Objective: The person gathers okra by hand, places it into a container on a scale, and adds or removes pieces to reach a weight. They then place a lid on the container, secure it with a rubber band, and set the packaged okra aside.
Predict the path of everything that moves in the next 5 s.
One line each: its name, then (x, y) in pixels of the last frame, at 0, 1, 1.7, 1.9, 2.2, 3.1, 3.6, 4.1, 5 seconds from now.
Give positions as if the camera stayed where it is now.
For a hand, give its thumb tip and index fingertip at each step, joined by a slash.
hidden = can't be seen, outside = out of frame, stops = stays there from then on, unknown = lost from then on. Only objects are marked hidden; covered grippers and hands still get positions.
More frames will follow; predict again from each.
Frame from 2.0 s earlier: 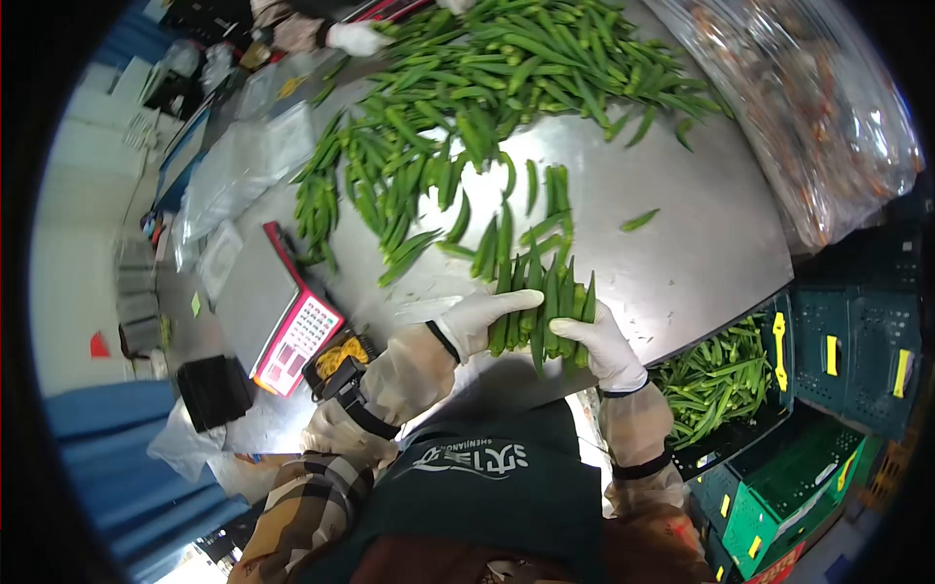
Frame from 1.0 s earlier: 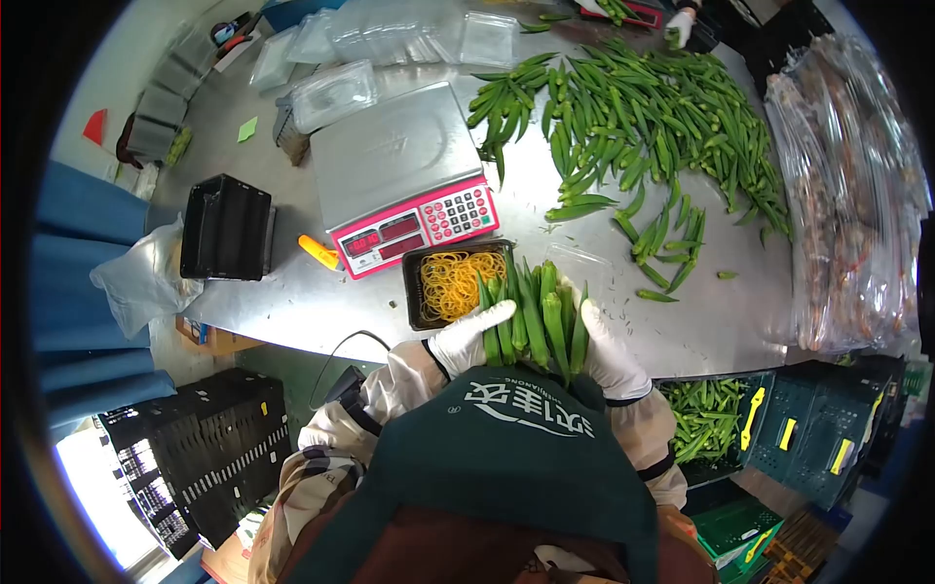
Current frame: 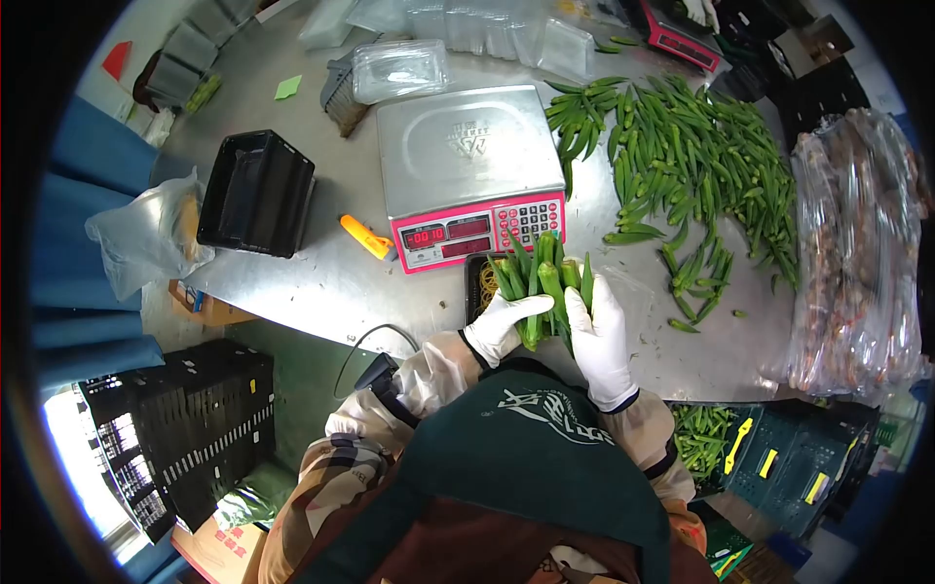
bunch of green okra: (538, 283) (577, 290) (588, 267) (603, 270) (625, 268) (552, 185) (505, 163) stops
black plastic tray: (248, 193) (248, 193) (248, 193) (248, 193) (251, 191) (490, 160) (504, 161) stops
left hand: (544, 301)/(549, 267) (598, 306)/(590, 273) (603, 317)/(582, 259) (551, 283)/(534, 216) (257, 194)/(248, 187) (479, 201)/(487, 165) (383, 148)/(368, 120) (404, 130)/(396, 110) (469, 128)/(459, 105)
right hand: (569, 295)/(574, 264) (596, 321)/(620, 281) (610, 284)/(580, 262) (640, 286)/(597, 248) (660, 270)/(628, 240) (585, 173)/(546, 165) (579, 182)/(559, 180) (668, 316)/(657, 303) (689, 325)/(698, 316)

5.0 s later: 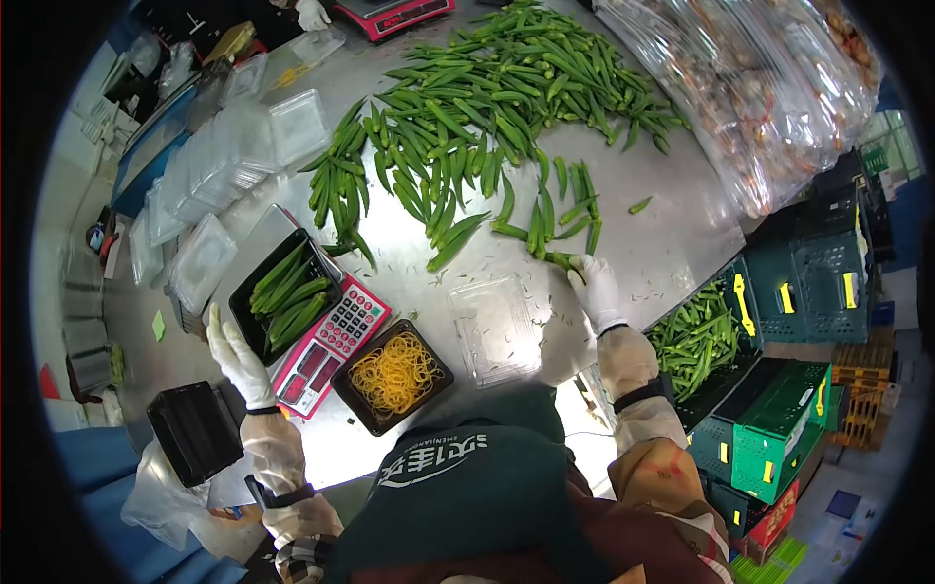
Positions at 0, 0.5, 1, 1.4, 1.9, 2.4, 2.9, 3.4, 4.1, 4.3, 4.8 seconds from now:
clear plastic lid: (495, 330) (495, 330) hidden hidden hidden (492, 326) (504, 328) (489, 329) (495, 342) (490, 353) (357, 318)
single okra pod: (560, 260) (568, 268) (306, 274) (282, 292) (282, 292) (282, 292) (282, 292) (282, 292) hidden hidden hidden
left hand: (226, 324)/(214, 307) (204, 377)/(200, 358) (200, 415)/(195, 396) (202, 457)/(198, 443) (193, 415)/(190, 401) (208, 367)/(204, 350) (225, 388)/(221, 375) (233, 402)/(229, 389) (287, 296)/(265, 271) (278, 301)/(254, 281) (248, 298)/(241, 296)
right hand: (569, 279)/(573, 262) (577, 267)/(562, 263) (299, 299)/(285, 277) (327, 275)/(320, 264) (395, 376)/(390, 370) (468, 365)/(478, 347) (515, 369)/(546, 314) (477, 381)/(521, 315) (521, 373)/(523, 346) (510, 352)/(521, 306) (431, 369)/(419, 323)

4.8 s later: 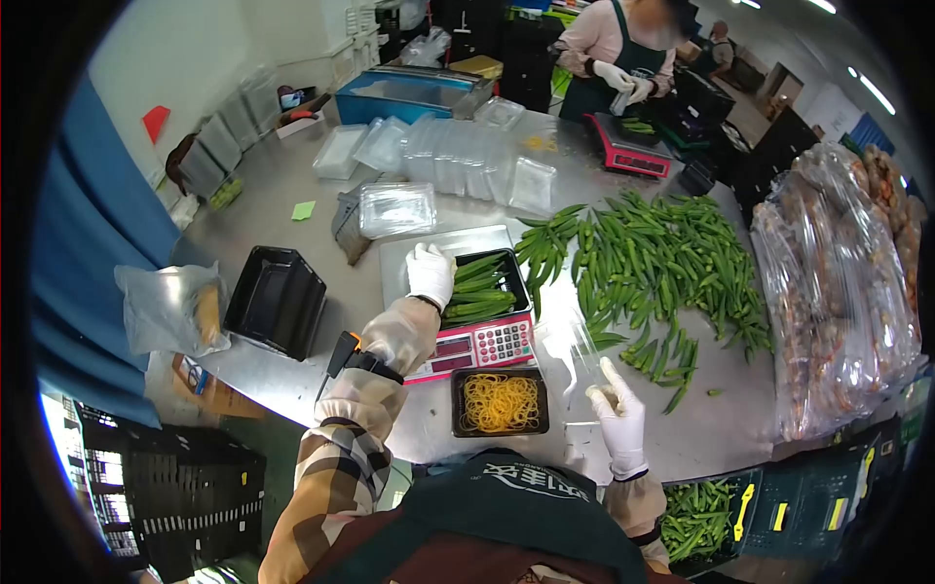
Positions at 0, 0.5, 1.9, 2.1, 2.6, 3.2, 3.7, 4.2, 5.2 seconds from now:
bunch of green okra: (479, 289) (467, 288) (464, 283) (466, 283) (470, 289) (478, 306) (468, 409) (428, 389) (500, 397)
black plastic tray: (476, 288) (469, 286) (466, 291) (467, 292) (467, 296) (471, 306) (463, 407) (420, 385) (475, 388)
clear plastic lid: (570, 336) (530, 390) (471, 317) (469, 315) (463, 305) (463, 304) (456, 404) (409, 380) (461, 382)
left hand: (449, 265)/(443, 260) (494, 342)/(506, 324) (416, 264)/(419, 258) (417, 265)/(424, 263) (421, 332)/(421, 325) (425, 362)/(423, 348) (438, 423)/(444, 405) (400, 414)/(407, 408) (462, 420)/(481, 396)
right hand: (593, 396)/(606, 363) (570, 355)/(571, 323) (508, 264)/(511, 248) (508, 264)/(510, 252) (530, 311)/(526, 311) (547, 314)/(544, 313) (536, 375)/(526, 376) (513, 400)/(518, 399) (521, 397)/(512, 385)

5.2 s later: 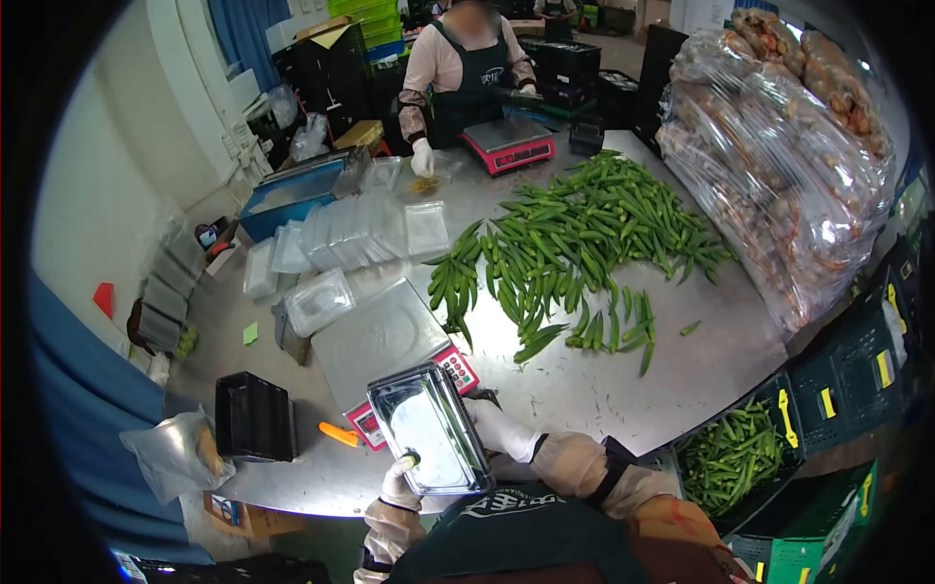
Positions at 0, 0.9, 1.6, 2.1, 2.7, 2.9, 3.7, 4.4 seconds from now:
bunch of green okra: (431, 432) (473, 449) (481, 299) hidden hidden hidden hidden hidden
black plastic tray: (431, 431) (493, 449) (511, 307) (476, 180) stops
clear plastic lid: (428, 429) (495, 448) (509, 301) (475, 171) stops
yellow rubber band: (443, 416) (474, 448) hidden hidden hidden hidden hidden hidden
black plastic tray: (250, 416) (250, 416) (250, 416) (247, 422) (359, 350) stops
bunch of green okra: hidden hidden hidden hidden hidden hidden (589, 322) (684, 324)
handful of green okra: hidden hidden hidden hidden hidden hidden (553, 316) (599, 357)
left hand: (409, 464)/(425, 437) (428, 438)/(446, 423) (293, 373)/(275, 363) (232, 420)/(234, 423) (380, 366)/(379, 341) (469, 326)/(472, 315) (543, 332)/(544, 314) (584, 357)/(586, 352)
right hand: (453, 426)/(440, 418) (556, 489)/(529, 472) (506, 304)/(501, 306) (498, 329)/(491, 331) (610, 363)/(606, 360) (624, 341)/(627, 332) (588, 325)/(597, 314) (678, 315)/(675, 313)

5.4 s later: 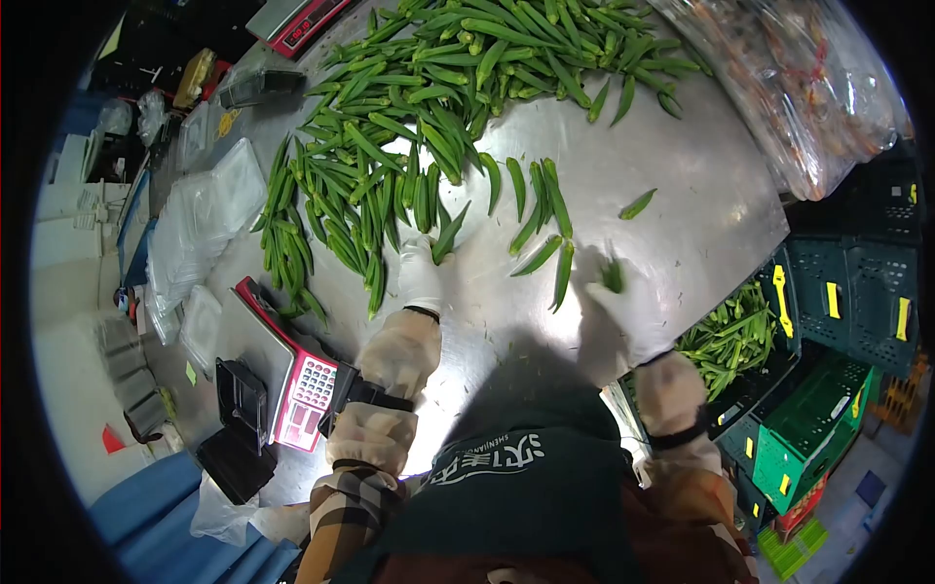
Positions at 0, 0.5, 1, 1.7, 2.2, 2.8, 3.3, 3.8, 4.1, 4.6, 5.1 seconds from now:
bunch of green okra: (612, 276) (600, 276) (446, 127) (651, 217) (583, 211) (594, 281) (597, 202) (535, 135) (527, 137) (581, 176) (582, 207)
handful of green okra: (446, 235) (435, 241) (334, 172) (382, 219) (428, 262) (476, 276) (385, 235) (451, 207) (468, 183) (442, 246) (456, 297)
left hand: (439, 254)/(430, 239) (428, 264)/(437, 248) (347, 173)/(332, 164) (459, 339)/(462, 321) (449, 282)/(426, 276) (469, 294)/(488, 260) (414, 242)/(410, 239) (452, 226)/(433, 210) (473, 212)/(440, 188) (463, 253)/(459, 238) (471, 331)/(466, 291)
right hand: (593, 285)/(608, 263) (591, 264)/(575, 246) (435, 135)/(443, 107) (632, 230)/(636, 212) (581, 225)/(591, 200) (610, 247)/(571, 238) (579, 197)/(576, 181) (527, 153)/(542, 127) (529, 172)/(542, 139) (590, 198)/(600, 161) (569, 247)/(575, 217)

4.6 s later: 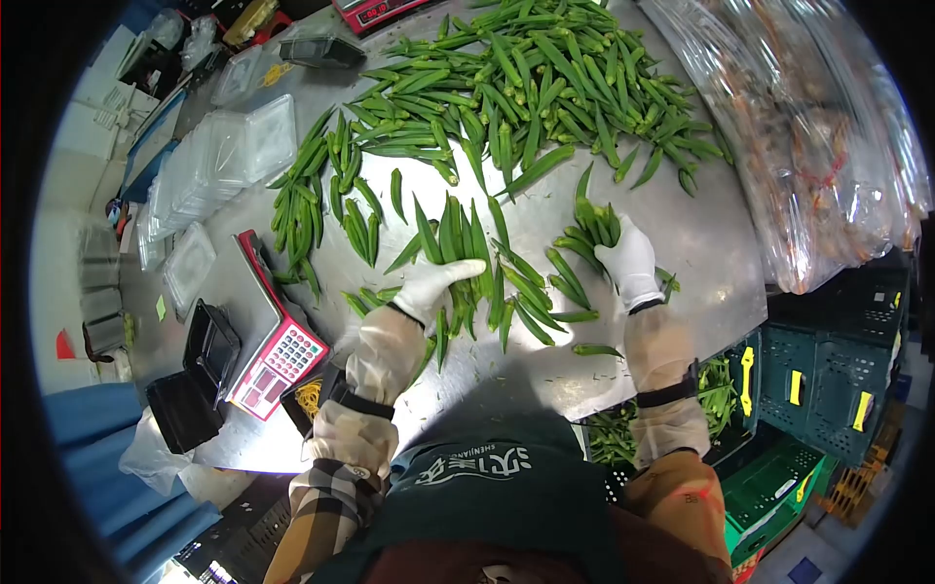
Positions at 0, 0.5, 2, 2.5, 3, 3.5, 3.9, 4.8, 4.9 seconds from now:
black plastic tray: (212, 349) (212, 349) (212, 349) (210, 354) (211, 353) (209, 356) (204, 363) (163, 388) (163, 388)
bunch of green okra: (595, 226) (591, 254) (302, 389) (207, 354) (211, 354) (209, 353) (206, 362) (161, 391) (161, 391)
handful of green okra: (457, 255) (458, 306) (273, 377) (207, 354) (211, 354) (209, 353) (206, 362) (161, 391) (161, 391)
clear plastic lid: (188, 267) (188, 267) (188, 267) (188, 267) (188, 267) (188, 267) (188, 267) (192, 290) (217, 341)
left hand: (482, 267)/(480, 252) (470, 339)/(472, 302) (233, 387)/(253, 370) (169, 343)/(185, 330) (150, 395)/(159, 382) (202, 371)/(181, 351) (187, 361)/(176, 345) (127, 363)/(133, 359) (140, 381)/(147, 376)
right hand: (600, 248)/(617, 218) (574, 286)/(585, 261) (270, 395)/(268, 383) (190, 368)/(197, 355) (240, 321)/(242, 314) (205, 345)/(198, 334) (206, 343)/(194, 331) (172, 344)/(166, 297) (160, 353)/(151, 302)

